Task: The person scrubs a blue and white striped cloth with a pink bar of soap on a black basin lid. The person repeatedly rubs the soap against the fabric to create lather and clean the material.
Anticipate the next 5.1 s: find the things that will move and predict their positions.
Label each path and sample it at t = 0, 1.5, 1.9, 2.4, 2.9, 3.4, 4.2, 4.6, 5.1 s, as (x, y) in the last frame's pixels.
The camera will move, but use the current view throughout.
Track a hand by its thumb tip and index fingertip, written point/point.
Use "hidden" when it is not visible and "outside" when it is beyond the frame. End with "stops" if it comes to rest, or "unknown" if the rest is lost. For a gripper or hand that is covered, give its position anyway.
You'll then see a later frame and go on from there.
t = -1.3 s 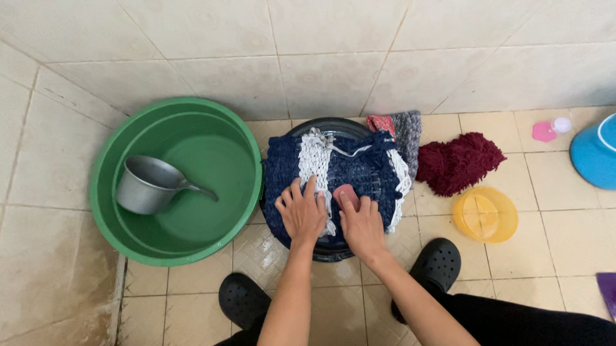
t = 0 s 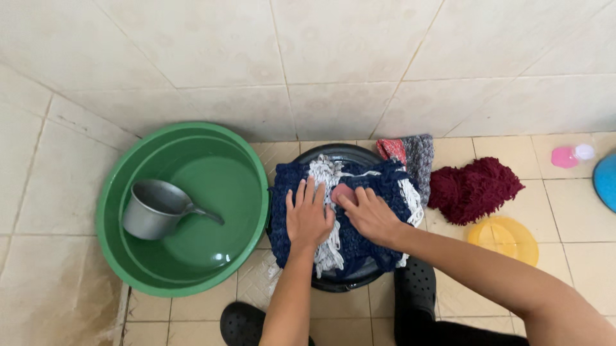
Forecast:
pink bar of soap: (345, 196) (381, 170) (374, 191) (354, 211) (355, 209) (372, 193) (364, 211) (365, 195) (373, 168)
right hand: (350, 215)/(340, 196) (378, 190)/(375, 171) (374, 209)/(372, 191) (359, 231)/(349, 212) (358, 229)/(352, 210) (373, 212)/(369, 195) (371, 231)/(360, 212) (376, 213)/(364, 197) (376, 188)/(367, 169)

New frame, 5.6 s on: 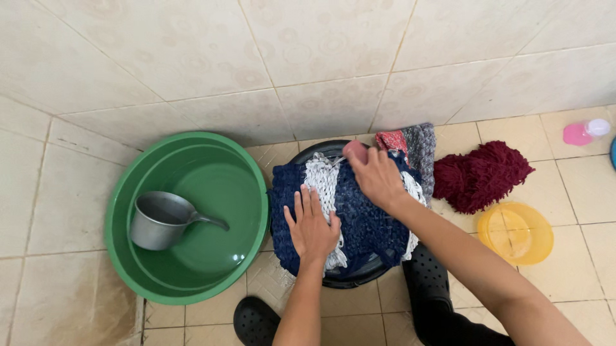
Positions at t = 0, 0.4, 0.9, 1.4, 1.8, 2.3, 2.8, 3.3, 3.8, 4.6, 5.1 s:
pink bar of soap: (356, 153) (337, 182) (347, 199) (369, 181) (382, 169) (353, 201) (352, 206) (357, 187) (366, 172) (344, 204) (365, 176)
right hand: (358, 174)/(347, 155) (344, 200)/(331, 183) (356, 218)/(344, 200) (377, 203)/(364, 184) (380, 190)/(373, 169) (365, 219)/(351, 200) (355, 227)/(346, 206) (365, 207)/(353, 190) (367, 190)/(362, 171) (351, 224)/(341, 205) (364, 196)/(357, 176)

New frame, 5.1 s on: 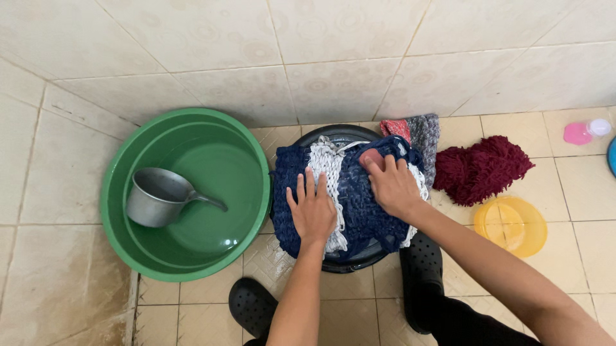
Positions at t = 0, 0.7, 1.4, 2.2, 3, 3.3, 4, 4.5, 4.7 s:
pink bar of soap: (372, 161) (382, 158) (376, 177) (373, 195) (374, 163) (346, 197) (346, 199) (385, 177) (352, 206)
left hand: (327, 196)/(322, 173) (327, 195)/(323, 172) (327, 195)/(323, 171) (326, 194)/(323, 171) (329, 193)/(323, 172) (332, 199)/(325, 173) (336, 197)/(330, 175) (344, 214)/(327, 185) (338, 210)/(327, 184)
right hand: (370, 181)/(364, 161) (380, 178)/(376, 161) (384, 201)/(373, 181) (384, 219)/(370, 199) (371, 182)/(371, 164) (354, 219)/(343, 198) (347, 222)/(344, 200) (378, 195)/(382, 176) (352, 228)/(350, 210)

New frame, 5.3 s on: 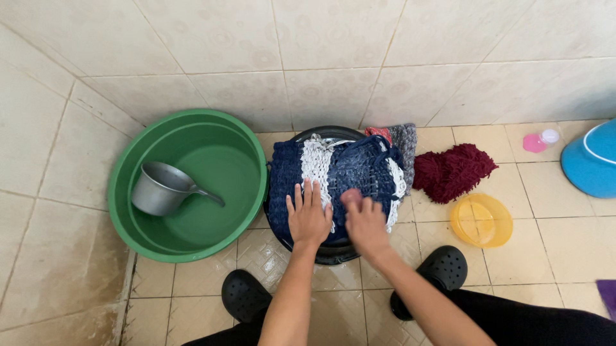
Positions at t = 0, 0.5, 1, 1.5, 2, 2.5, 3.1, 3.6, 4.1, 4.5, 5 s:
pink bar of soap: (352, 200) (378, 189) (387, 190) (387, 189) (378, 196) (366, 202) (367, 195) (346, 206) (345, 209) (380, 191) (357, 204)
left hand: (328, 205)/(314, 181) (330, 206)/(313, 183) (332, 209)/(313, 182) (332, 210)/(313, 183) (339, 215)/(314, 186) (338, 216)/(314, 188) (332, 214)/(313, 188) stops
right hand: (349, 218)/(351, 200) (371, 202)/(378, 186) (378, 204)/(385, 186) (381, 203)/(386, 185) (371, 208)/(377, 195) (363, 218)/(365, 203) (363, 207)/(370, 196) (344, 222)/(347, 209) (343, 225)/(345, 207) (373, 204)/(381, 187) (354, 220)/(358, 203)

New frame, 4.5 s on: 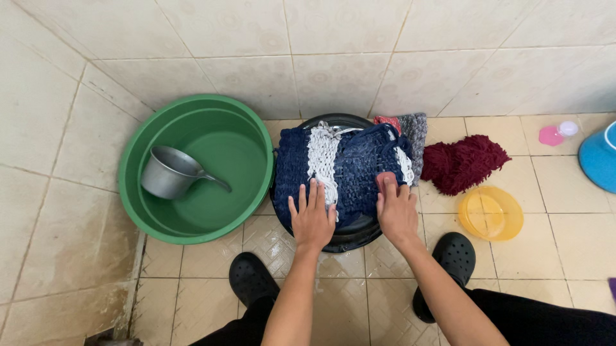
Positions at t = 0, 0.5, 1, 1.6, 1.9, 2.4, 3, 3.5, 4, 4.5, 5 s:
pink bar of soap: (387, 184) (363, 197) (352, 206) (366, 197) (363, 199) (349, 200) (330, 201) (321, 200) (310, 189) (294, 173) (301, 156)
left hand: (333, 207)/(320, 182) (333, 208)/(319, 183) (332, 208)/(319, 185) (329, 215)/(317, 193) (328, 218)/(318, 195) (348, 229)/(338, 191) (339, 220)/(328, 195) (333, 217)/(320, 193) (323, 202)/(309, 181) (305, 187)/(293, 167) (309, 172)/(300, 153)
right hand: (379, 197)/(387, 180) (359, 212)/(364, 196) (349, 224)/(352, 204) (361, 213)/(367, 196) (361, 214)/(367, 199) (349, 223)/(346, 201) (342, 209)/(343, 192) (340, 218)/(339, 202) (343, 202)/(343, 198) (347, 175)/(353, 159) (344, 181)/(345, 158)

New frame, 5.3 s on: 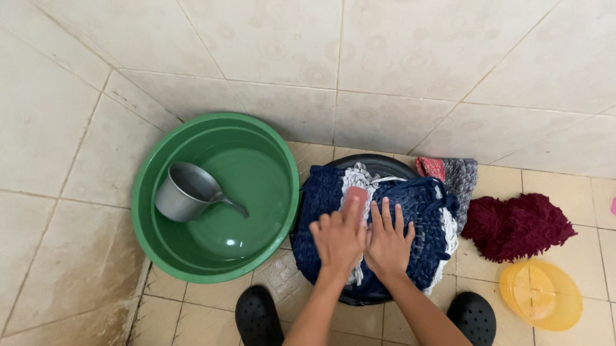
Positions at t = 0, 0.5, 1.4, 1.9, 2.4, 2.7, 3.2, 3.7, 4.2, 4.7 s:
pink bar of soap: (354, 206) (315, 178) (362, 190) (316, 214) (313, 179) (310, 219) (328, 169) (317, 164) (337, 185) (347, 209)
left hand: (364, 222)/(354, 197) (329, 190)/(313, 170) (369, 207)/(361, 183) (329, 230)/(312, 207) (325, 192)/(311, 170) (322, 232)/(306, 211) (339, 181)/(326, 160) (329, 174)/(314, 157) (342, 201)/(337, 177) (355, 228)/(347, 202)
right hand: (369, 228)/(374, 203) (372, 227)/(379, 201) (367, 226)/(380, 200) (365, 224)/(370, 200) (344, 239)/(338, 216) (343, 238)/(337, 214) (348, 233)/(353, 207) (356, 224)/(367, 197) (363, 222)/(369, 198) (368, 222)/(369, 200)

